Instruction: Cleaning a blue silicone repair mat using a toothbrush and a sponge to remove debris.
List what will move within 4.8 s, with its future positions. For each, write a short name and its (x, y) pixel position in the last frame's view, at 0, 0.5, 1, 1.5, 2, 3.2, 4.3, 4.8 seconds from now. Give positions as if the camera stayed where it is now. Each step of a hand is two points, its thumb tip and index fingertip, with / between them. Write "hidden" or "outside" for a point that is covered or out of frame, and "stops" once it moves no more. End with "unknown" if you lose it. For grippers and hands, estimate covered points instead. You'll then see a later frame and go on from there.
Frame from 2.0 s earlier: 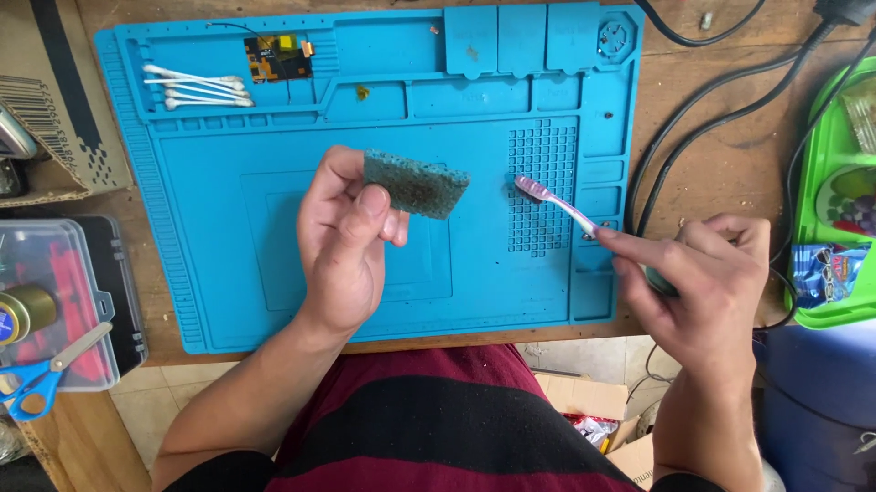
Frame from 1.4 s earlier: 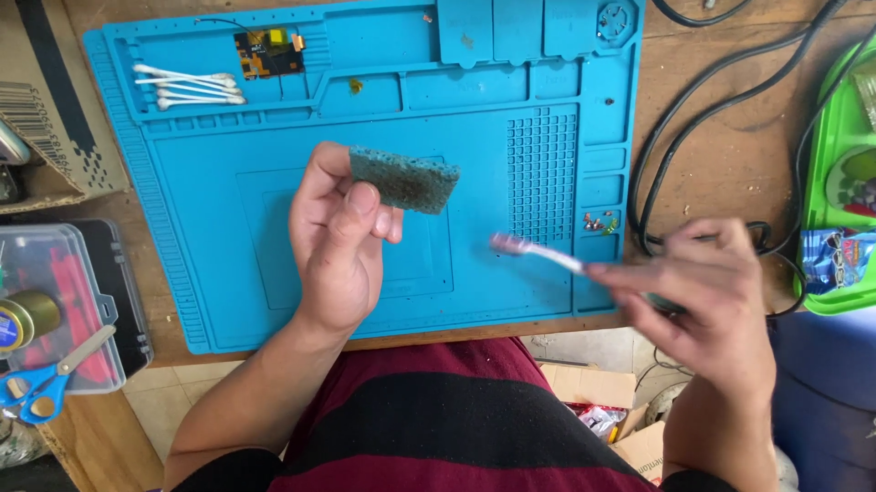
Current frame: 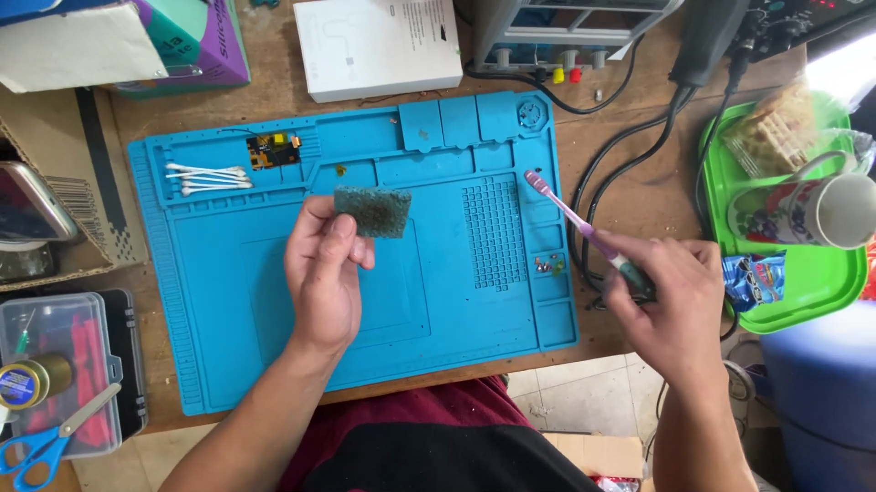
pink and white toothbrush: (587, 230) (544, 254) (538, 254) (541, 239) (555, 270) (562, 277) (589, 300) (569, 326)
right hand: (614, 270)/(595, 237) (577, 278)/(559, 252) (571, 279)/(553, 251) (575, 254)/(553, 237) (587, 279)/(570, 265) (596, 293)/(574, 279) (625, 320)/(596, 300) (608, 337)/(583, 316)

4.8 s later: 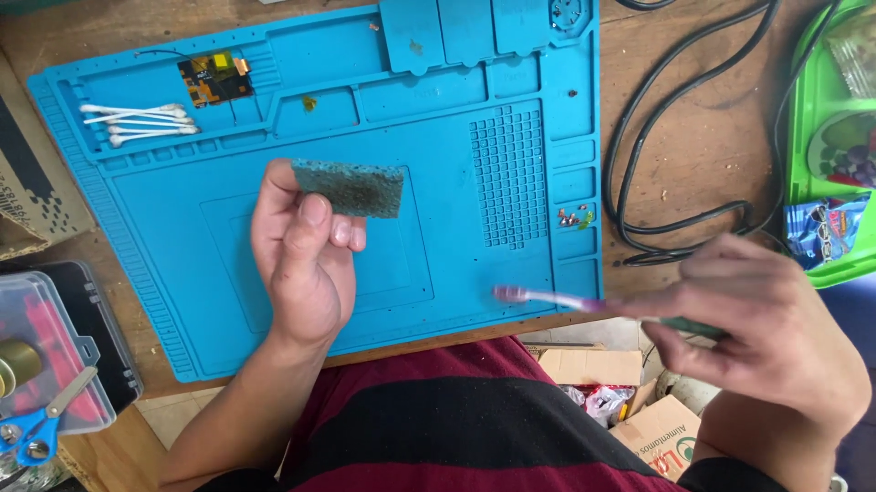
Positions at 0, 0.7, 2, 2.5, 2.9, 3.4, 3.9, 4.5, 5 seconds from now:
pink and white toothbrush: (598, 305) (586, 325) (587, 192) (540, 259) (605, 172) (637, 216) (639, 224) (635, 216) (649, 228)
right hand: (644, 321)/(617, 295) (627, 324)/(598, 304) (616, 247)/(598, 223) (591, 276)/(568, 251) (628, 226)/(616, 200) (671, 252)/(650, 242) (681, 247)/(656, 237) (666, 232)/(664, 252) (702, 270)/(673, 264)

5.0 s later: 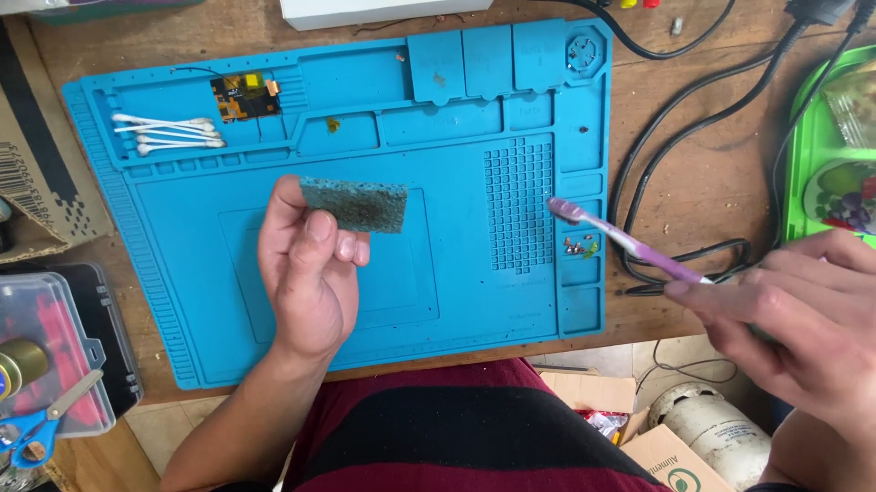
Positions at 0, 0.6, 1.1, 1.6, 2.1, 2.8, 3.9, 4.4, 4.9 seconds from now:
teal sponge with dark stain: (353, 205) (357, 204) (354, 199) (351, 200) (348, 201) (48, 339) outside outside outside
pink and white toothbrush: (654, 258) (630, 245) (617, 245) (606, 264) (603, 284) (572, 240) (360, 357) (372, 310) (413, 290)
left hand: (324, 219)/(329, 201) (325, 219)/(329, 199) (323, 214)/(327, 198) (320, 215)/(322, 195) (317, 217)/(317, 198) (24, 360)/(70, 324) outside outside outside/(13, 462)
right hand: (705, 302)/(677, 294) (659, 279)/(662, 289) (658, 296)/(642, 263) (649, 306)/(632, 281) (654, 319)/(627, 295) (613, 284)/(611, 227) (416, 361)/(391, 322) (417, 361)/(396, 330) (442, 354)/(421, 329)

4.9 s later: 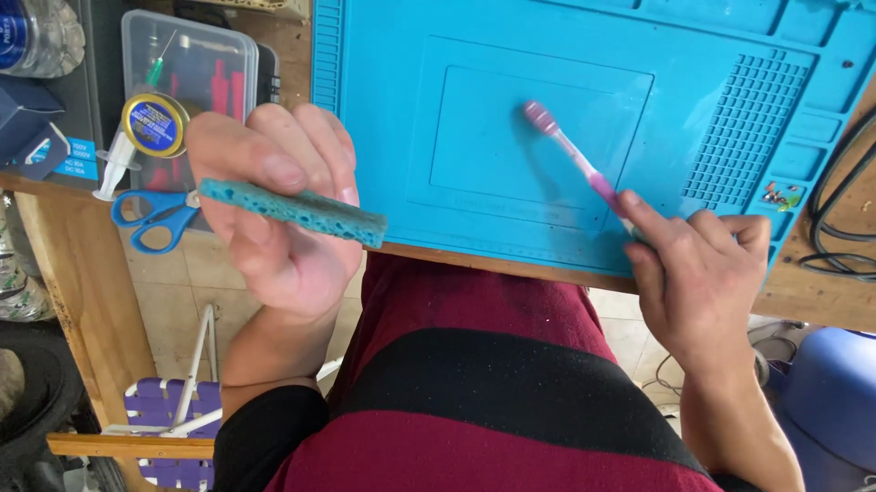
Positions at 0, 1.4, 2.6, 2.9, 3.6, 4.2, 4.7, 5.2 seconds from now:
teal sponge with dark stain: (293, 212) (549, 148) (560, 106) (477, 113) (381, 145) (369, 143) (332, 128) (239, 239)
pink and white toothbrush: (602, 187) (659, 320) (800, 288) (743, 270) (715, 240) (674, 301) (629, 155) (567, 80)
left hand: (255, 208)/(290, 178) (540, 141)/(528, 132) (568, 99)/(542, 100) (471, 97)/(467, 97) (364, 147)/(378, 131) (342, 134)/(363, 127) (289, 106)/(332, 105) (234, 160)/(234, 200)
right hand: (612, 263)/(595, 231) (701, 362)/(679, 326) (788, 368)/(755, 337) (743, 336)/(717, 302) (716, 315)/(687, 275) (719, 350)/(696, 320) (631, 262)/(615, 230) (573, 204)/(551, 176)

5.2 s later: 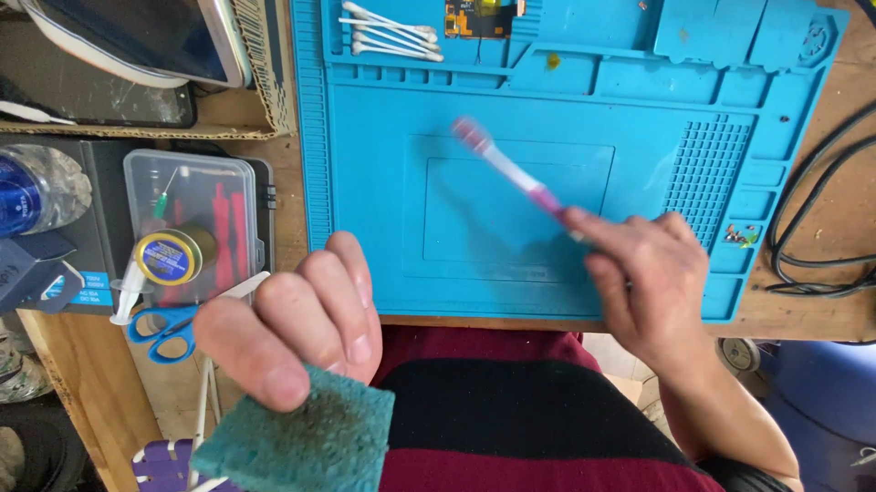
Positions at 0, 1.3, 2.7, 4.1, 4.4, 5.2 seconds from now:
teal sponge with dark stain: (298, 435) outside (451, 310) (598, 297) (593, 311) (572, 335)
pink and white toothbrush: (547, 202) (588, 247) (463, 239) (463, 239) (463, 239) (727, 186)
left hand: (289, 374)/(282, 385) outside/(225, 470) (418, 294)/(432, 285) (595, 290)/(578, 278) (591, 313)/(569, 289) (550, 326)/(548, 307)
right hand: (564, 279)/(541, 252) (615, 319)/(594, 283) (581, 33)/(598, 78) (783, 233)/(795, 226) (608, 285)/(625, 261) (744, 225)/(759, 206)

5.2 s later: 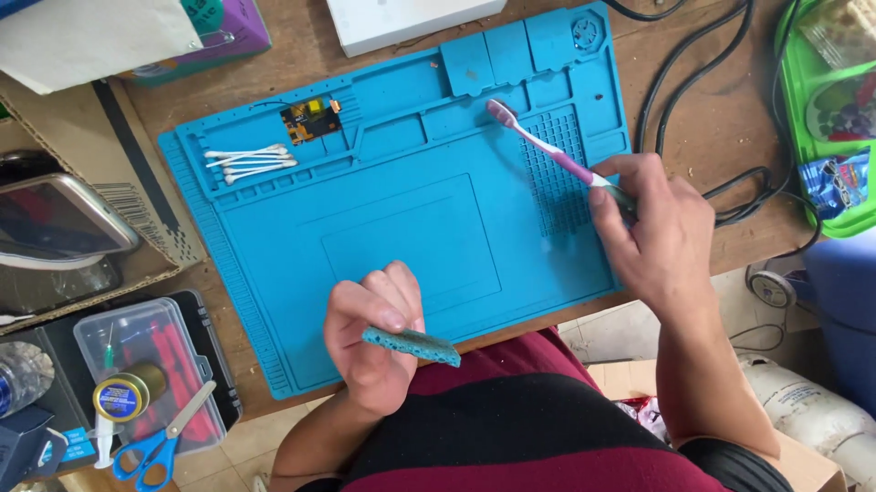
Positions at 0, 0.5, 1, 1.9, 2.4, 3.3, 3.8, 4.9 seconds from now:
teal sponge with dark stain: (412, 344) (409, 329) (410, 326) (413, 314) (424, 304) (408, 315) (405, 343) (246, 461)
pink and white toothbrush: (572, 167) (530, 181) (519, 176) (541, 184) (543, 165) (520, 206) (542, 177) (449, 287)
left hand: (376, 345)/(396, 329) (372, 321)/(398, 315) (374, 316)/(399, 313) (384, 304)/(404, 304) (394, 295)/(416, 297) (378, 306)/(401, 305) (364, 339)/(390, 330) (203, 491)/(223, 444)
right hand: (595, 193)/(606, 172) (558, 201)/(555, 183) (546, 195)/(542, 175) (576, 187)/(557, 176) (577, 185)/(572, 169) (557, 204)/(535, 191) (561, 201)/(552, 185) (490, 289)/(472, 270)

